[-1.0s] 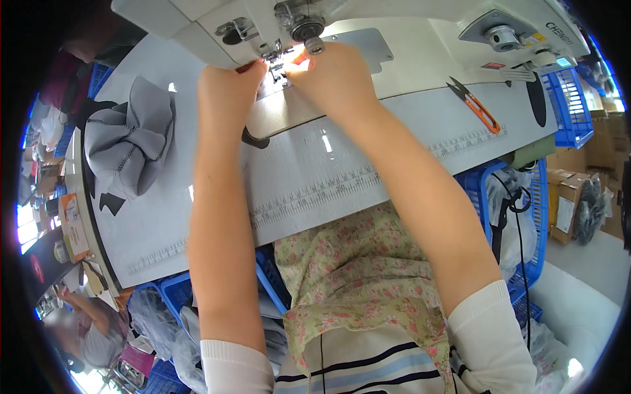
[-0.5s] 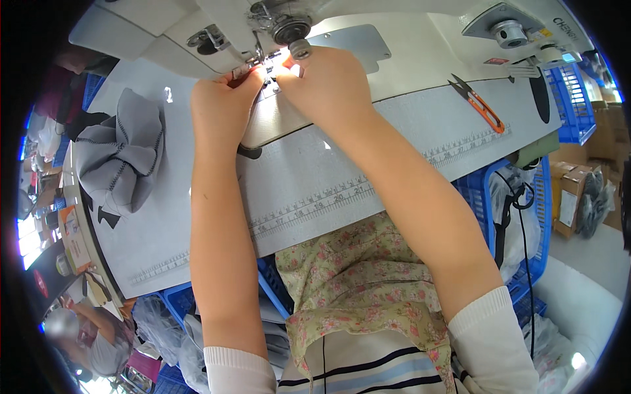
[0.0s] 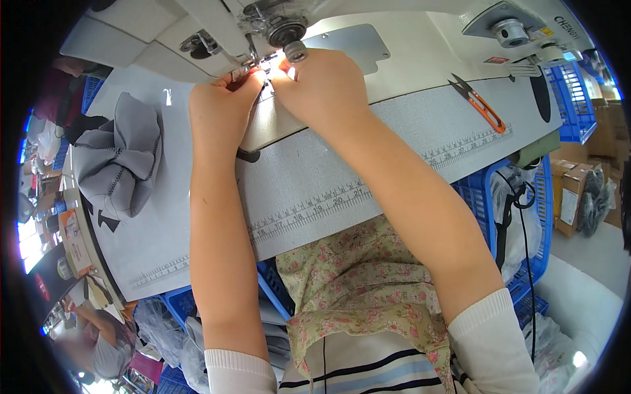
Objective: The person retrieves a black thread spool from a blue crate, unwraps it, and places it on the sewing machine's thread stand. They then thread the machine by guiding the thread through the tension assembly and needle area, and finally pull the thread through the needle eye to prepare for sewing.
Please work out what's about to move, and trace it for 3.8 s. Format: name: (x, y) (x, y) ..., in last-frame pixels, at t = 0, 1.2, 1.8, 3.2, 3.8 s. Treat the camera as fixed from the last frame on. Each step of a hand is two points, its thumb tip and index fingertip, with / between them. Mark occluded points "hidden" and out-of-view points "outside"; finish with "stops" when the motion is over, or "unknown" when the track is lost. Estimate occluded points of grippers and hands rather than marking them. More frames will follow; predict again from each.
black sewing thread: (267, 74) (267, 74) (267, 73) (267, 64) (267, 97)
left hand: (258, 76)/(253, 75) (258, 78)/(254, 75) (261, 78)/(249, 78) (217, 85)/(220, 86) (258, 116)/(254, 116)
right hand: (284, 79)/(292, 81) (274, 78)/(286, 73) (277, 74)/(287, 76) (319, 43)/(316, 53) (293, 99)/(279, 95)

